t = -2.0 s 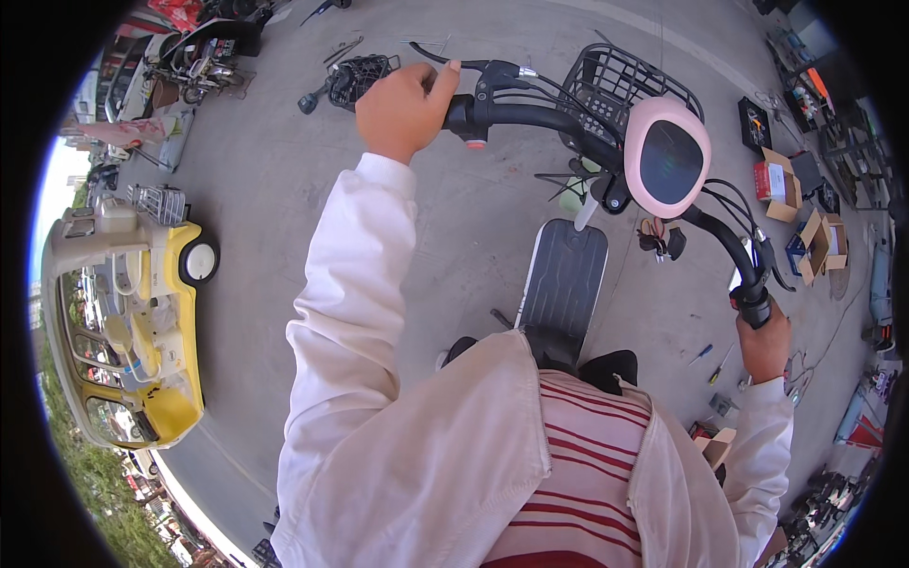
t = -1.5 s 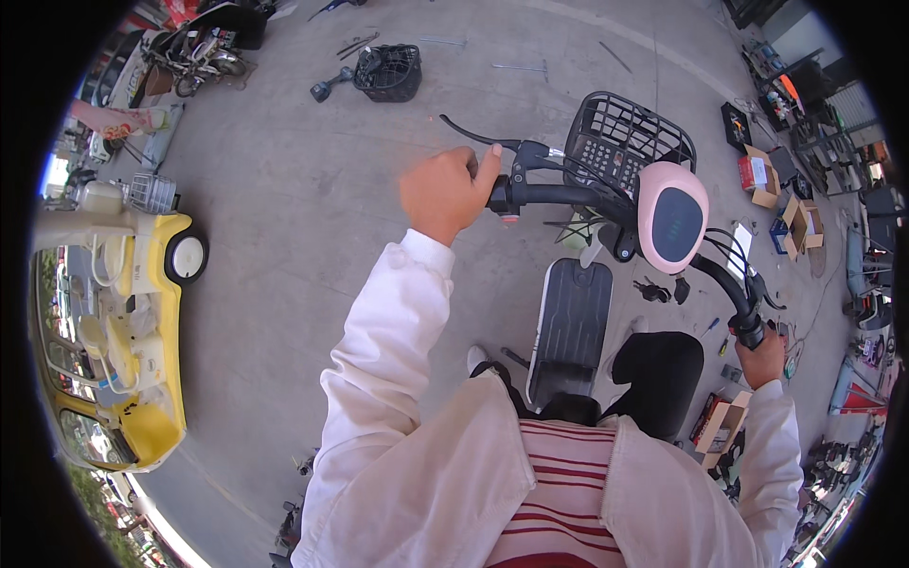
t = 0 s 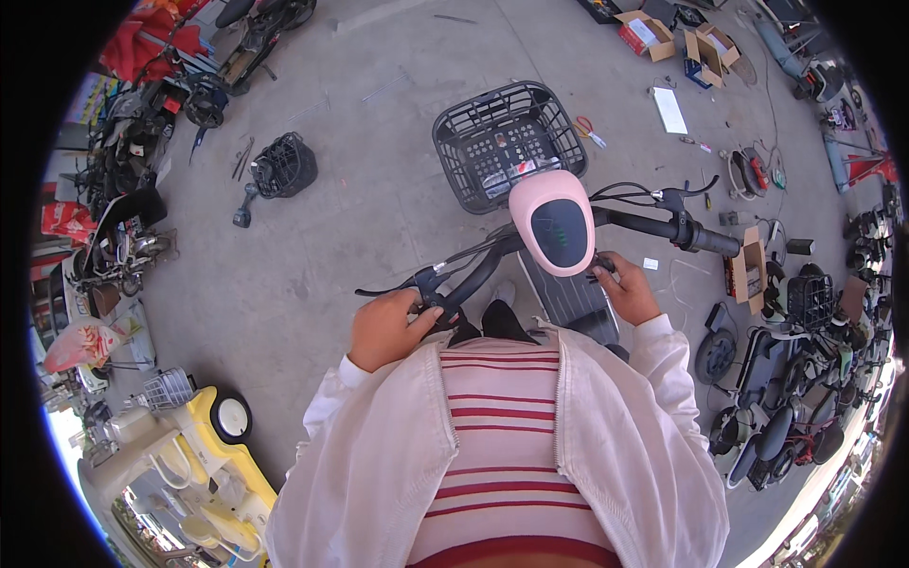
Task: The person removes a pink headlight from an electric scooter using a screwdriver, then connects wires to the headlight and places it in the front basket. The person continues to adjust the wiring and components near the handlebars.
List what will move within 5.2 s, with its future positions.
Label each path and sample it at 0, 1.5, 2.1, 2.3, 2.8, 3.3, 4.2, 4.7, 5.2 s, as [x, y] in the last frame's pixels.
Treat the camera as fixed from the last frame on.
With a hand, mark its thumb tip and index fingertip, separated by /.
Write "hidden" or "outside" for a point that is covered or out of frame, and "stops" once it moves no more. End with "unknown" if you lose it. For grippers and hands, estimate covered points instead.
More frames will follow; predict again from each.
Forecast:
pale green electric scooter: [562, 288] [559, 273] [555, 270] [556, 269] [558, 273] [555, 276] [568, 271] stops
pink headlight with display: [552, 222] [552, 222] [552, 222] [552, 222] [552, 222] [552, 222] [552, 217] [539, 195] [541, 188]
bunch of keys: [601, 267] [612, 263] [604, 258] [604, 258] [601, 253] [594, 248] [589, 251] [584, 243] [584, 225]
left hand: [438, 311]/[417, 310] [433, 316]/[418, 310] [440, 314]/[420, 308] [441, 314]/[420, 306] [436, 314]/[418, 307] [428, 306]/[408, 301] [547, 261]/[570, 193] [541, 240]/[549, 171] [446, 270]/[443, 226]
right hand: [597, 270]/[596, 258] [611, 267]/[613, 260] [601, 261]/[600, 250] [603, 261]/[599, 248] [606, 263]/[598, 238] [600, 266]/[602, 237] [576, 290]/[580, 277] [582, 271]/[598, 254] [600, 242]/[594, 236]

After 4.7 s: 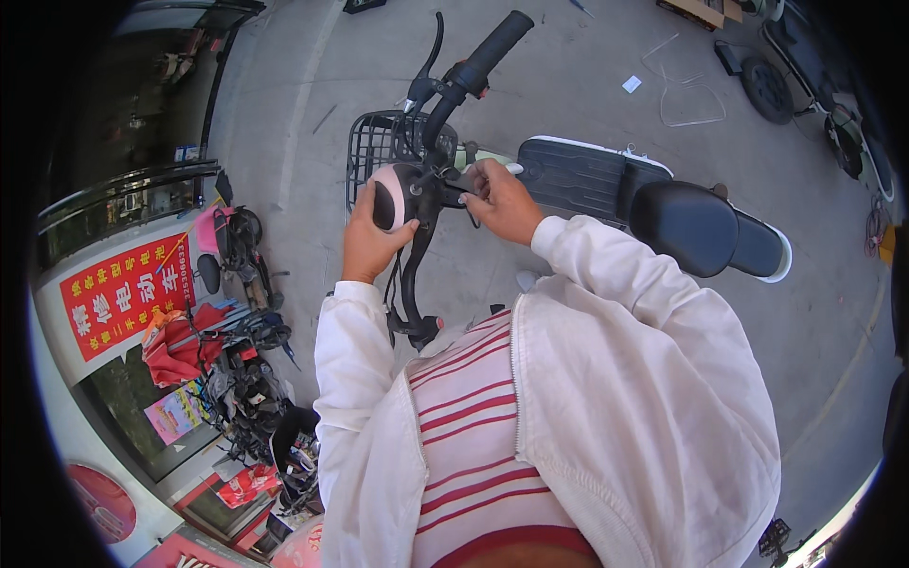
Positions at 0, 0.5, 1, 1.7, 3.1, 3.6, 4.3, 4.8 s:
bunch of keys: [463, 176] [457, 161] [460, 144] hidden hidden hidden hidden hidden
left hand: [415, 224]/[372, 183] [381, 308]/[361, 286] [393, 397]/[393, 384] [602, 355]/[650, 348] [774, 304]/[789, 313] [809, 291]/[822, 296] [778, 396]/[791, 384] [796, 381]/[806, 370]
right hand: [470, 201]/[467, 175] [458, 166]/[457, 165] [562, 283]/[568, 286] [598, 448]/[608, 401] [783, 351]/[780, 350] [813, 316]/[811, 316] [820, 282]/[818, 282] [827, 288]/[824, 288]

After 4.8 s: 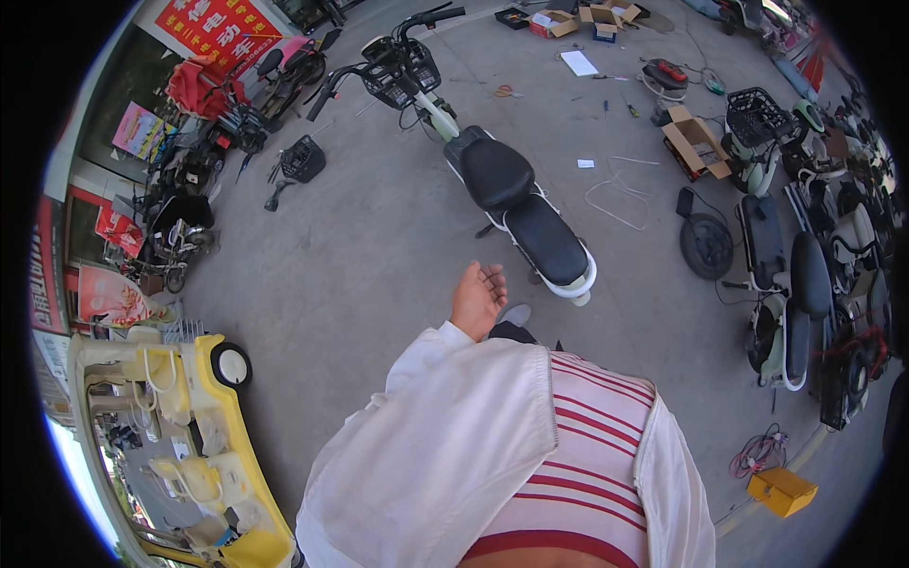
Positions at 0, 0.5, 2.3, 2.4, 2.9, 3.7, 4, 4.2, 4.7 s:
left hand: [476, 264]/[497, 271] [497, 265]/[518, 276] [513, 210]/[527, 216] [559, 216]/[574, 223] [617, 180]/[629, 187] [566, 144]/[574, 151] [567, 197]/[577, 204] [572, 207]/[583, 214] [562, 170]/[570, 174]
right hand: [636, 381]/[635, 385] [630, 383]/[629, 388] [638, 369]/[638, 374] [675, 382]/[671, 389] [715, 345]/[712, 353] [661, 112]/[662, 116] [637, 116]/[638, 113] [633, 122]/[632, 115] [632, 130]/[632, 135]

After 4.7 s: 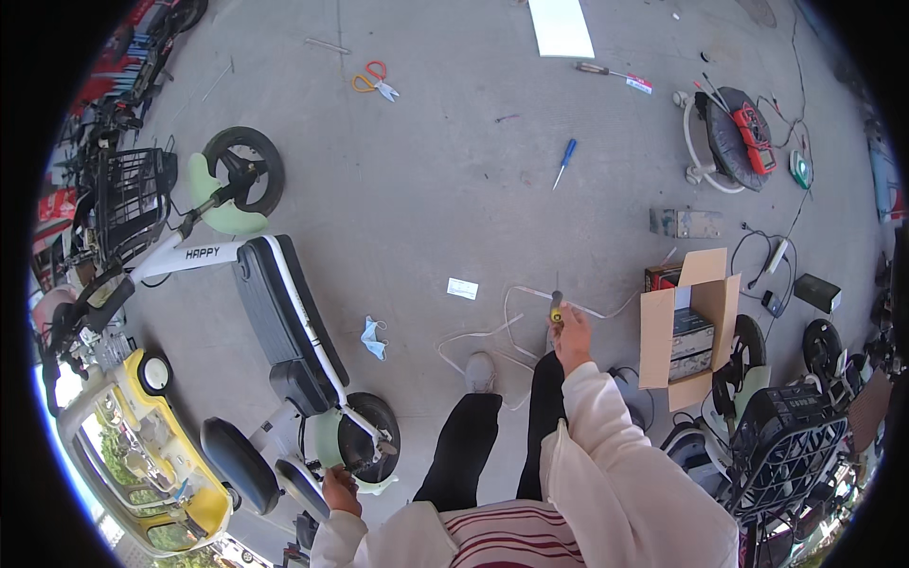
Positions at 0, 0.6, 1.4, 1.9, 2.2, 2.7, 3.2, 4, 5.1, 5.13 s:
yellow and black screwdriver: [557, 301] outside outside [211, 567] [169, 528] [123, 441] [121, 379] stops
left hand: [325, 470]/[340, 469] [225, 567]/outside outside [189, 559]/[189, 556] [142, 522]/[144, 510] [87, 414]/[91, 405] [88, 343]/[92, 334] [85, 343]/[89, 340] stops
right hand: [561, 303]/[557, 307] outside outside [222, 566]/[228, 563] [180, 529]/[184, 523] [143, 455]/[147, 445] [140, 395]/[144, 383] stops

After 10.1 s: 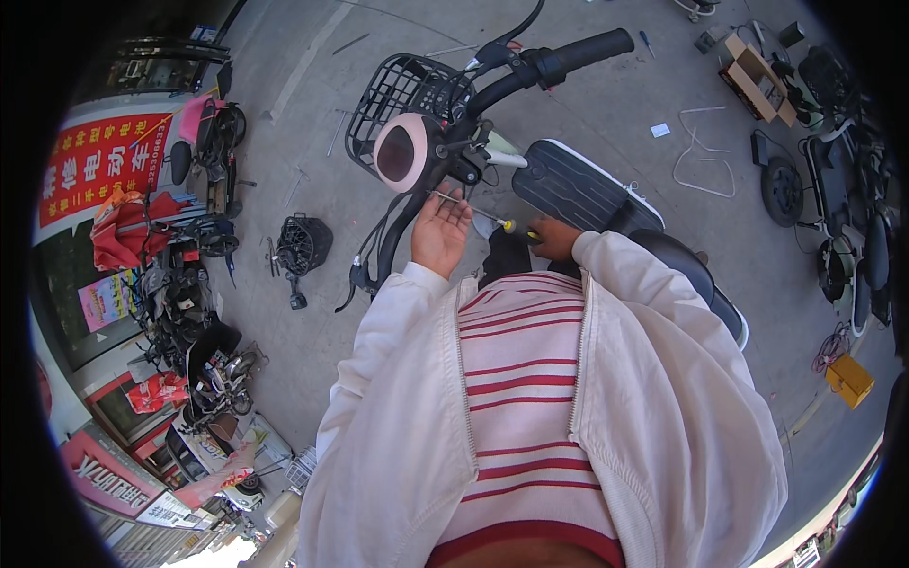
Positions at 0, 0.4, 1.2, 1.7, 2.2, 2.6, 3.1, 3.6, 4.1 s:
yellow and black screwdriver: [507, 226] [507, 227] [511, 226] [521, 216] [540, 211] stops
right hand: [528, 255]/[532, 231] [531, 257]/[534, 234] [534, 252]/[537, 228] [549, 236]/[547, 216] [566, 237]/[564, 219] stops

